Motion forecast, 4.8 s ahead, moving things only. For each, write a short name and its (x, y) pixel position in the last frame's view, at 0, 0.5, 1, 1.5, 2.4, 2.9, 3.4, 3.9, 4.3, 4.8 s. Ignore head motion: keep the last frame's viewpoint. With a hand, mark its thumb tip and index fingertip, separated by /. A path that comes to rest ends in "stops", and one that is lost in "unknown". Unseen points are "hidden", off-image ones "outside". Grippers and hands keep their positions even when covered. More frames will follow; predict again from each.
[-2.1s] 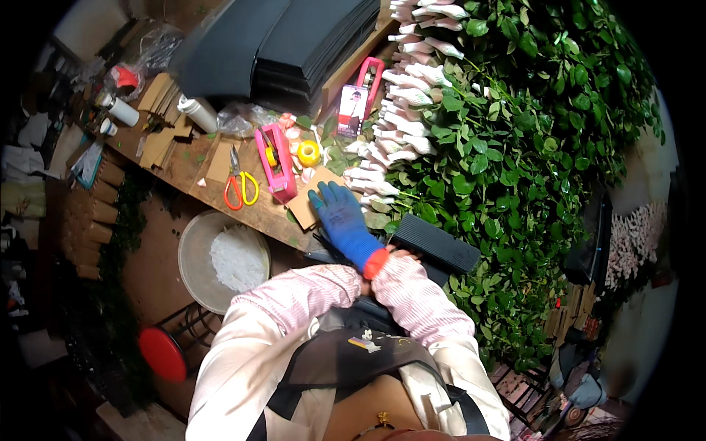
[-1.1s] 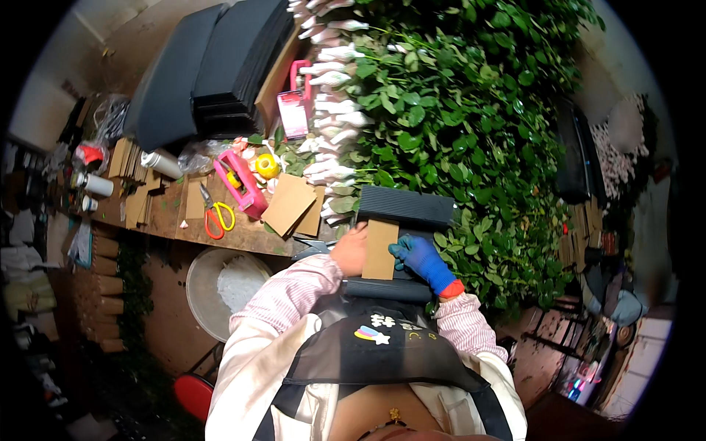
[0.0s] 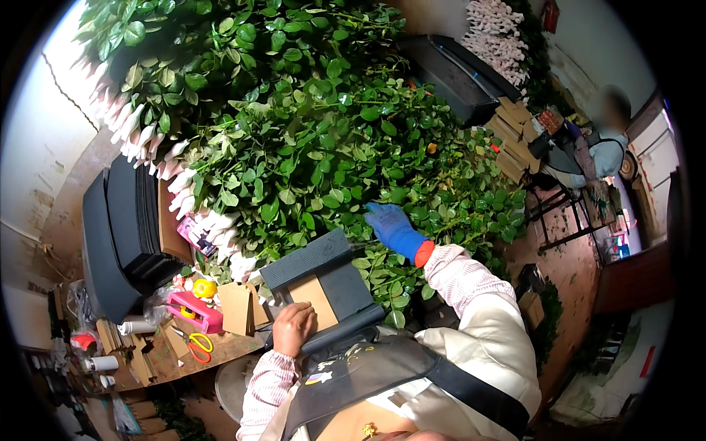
leafy rose with wrapped bud: hidden hidden (346, 196) (350, 158) (344, 164) (346, 171) (333, 146) (286, 154) (326, 155) (326, 155)
leafy rose with wrapped bud: hidden hidden hidden hidden hidden hidden hidden hidden (348, 183) (370, 211)
right hand: (375, 226)/(369, 219) (353, 196)/(354, 184) (357, 209)/(356, 207) (370, 170)/(358, 159) (403, 151)/(395, 134) (351, 188)/(343, 161) (356, 133)/(339, 117) (319, 149)/(295, 143) (365, 178)/(356, 171) (415, 186)/(400, 173)

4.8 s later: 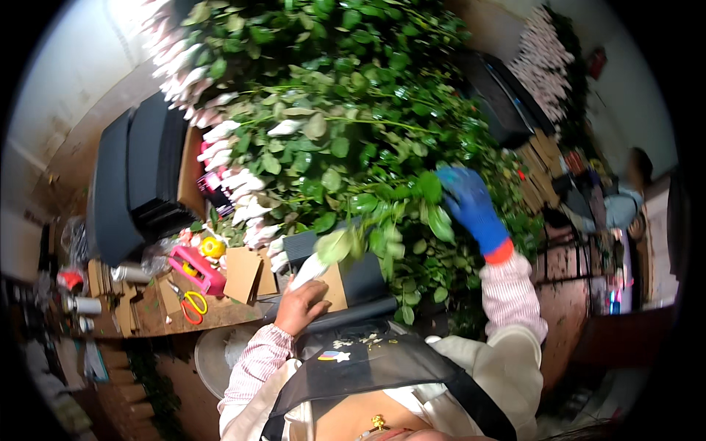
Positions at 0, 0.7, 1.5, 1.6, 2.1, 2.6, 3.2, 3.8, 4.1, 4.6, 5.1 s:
leafy rose with wrapped bud: (408, 204) (420, 168) (407, 288) stops
leafy rose with wrapped bud: hidden hidden (380, 175) (379, 166) (434, 259) (418, 268) stops
leafy rose with wrapped bud: hidden hidden hidden hidden hidden (387, 199) (399, 203) (364, 156) (374, 172) hidden hidden
leafy rose with wrapped bud: hidden hidden hidden hidden hidden hidden hidden hidden (391, 217) (399, 190) (369, 179)
left hand: (328, 306)/(326, 289) (326, 304)/(323, 288) (326, 313)/(322, 302) (325, 314)/(322, 303) (330, 317)/(311, 272) (325, 314)/(325, 293) (329, 316)/(326, 294) (329, 317)/(326, 295) (328, 316)/(325, 295) (330, 315)/(328, 293) (335, 313)/(332, 290)
right hand: (452, 191)/(443, 174) (443, 172)/(439, 160) (387, 187)/(380, 171) (383, 177)/(373, 160) (452, 263)/(438, 256) (403, 205)/(391, 193) (417, 196)/(404, 194) (397, 219)/(397, 213) (397, 228)/(393, 219) (409, 196)/(407, 183) (402, 185)/(385, 160)

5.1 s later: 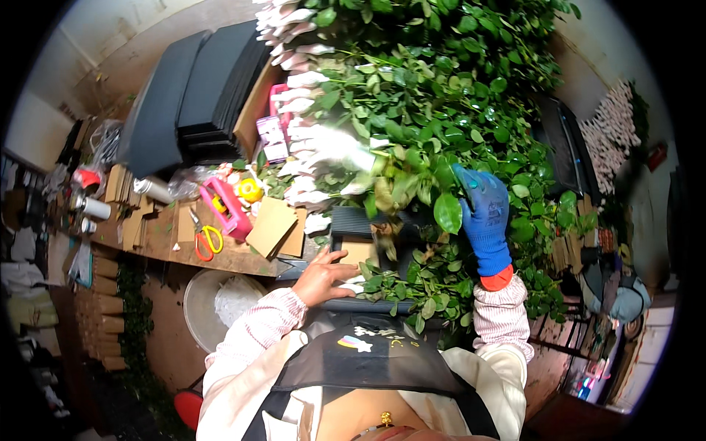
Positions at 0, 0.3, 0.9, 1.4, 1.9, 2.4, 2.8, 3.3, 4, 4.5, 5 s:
leafy rose with wrapped bud: (436, 179) (425, 153) (446, 201) (461, 182) hidden hidden hidden hidden hidden hidden hidden
leafy rose with wrapped bud: hidden hidden hidden hidden (481, 178) (477, 177) (458, 172) (452, 158) (442, 262) (448, 282) (448, 282)
leafy rose with wrapped bud: hidden hidden hidden hidden hidden hidden (422, 201) (422, 201) (422, 201) (459, 228) (438, 198)
left hand: (352, 296)/(358, 272) (351, 294)/(358, 271) (347, 283)/(353, 273) (344, 282)/(350, 272) (345, 282)/(352, 272) (350, 281)/(355, 272) (350, 282)/(356, 274) (354, 282)/(358, 273) (354, 283)/(350, 247) (348, 282)/(354, 257) (346, 282)/(352, 255)
right hand: (466, 196)/(461, 167) (444, 171)/(441, 141) (463, 227)/(466, 221) (461, 191)/(467, 169) (477, 182)/(476, 165) (478, 191)/(479, 174) (477, 191)/(482, 166) (490, 179)/(491, 163) (469, 277)/(459, 263) (462, 258)/(468, 227) (425, 204)/(424, 197)

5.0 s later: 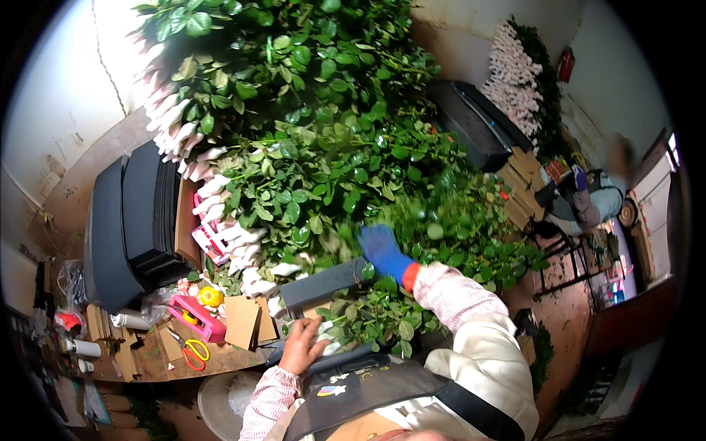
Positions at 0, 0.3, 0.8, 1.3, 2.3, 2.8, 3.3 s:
leafy rose with wrapped bud: (370, 237) (393, 247) (408, 259) (418, 275) stops
leafy rose with wrapped bud: hidden hidden hidden hidden (362, 109) (374, 152) (379, 135)
right hand: (366, 245)/(362, 239) (364, 234)/(356, 219) (412, 256)/(425, 251) (485, 184)/(484, 173) (411, 120)/(388, 101) (381, 177)/(378, 163) (396, 144)/(396, 131)

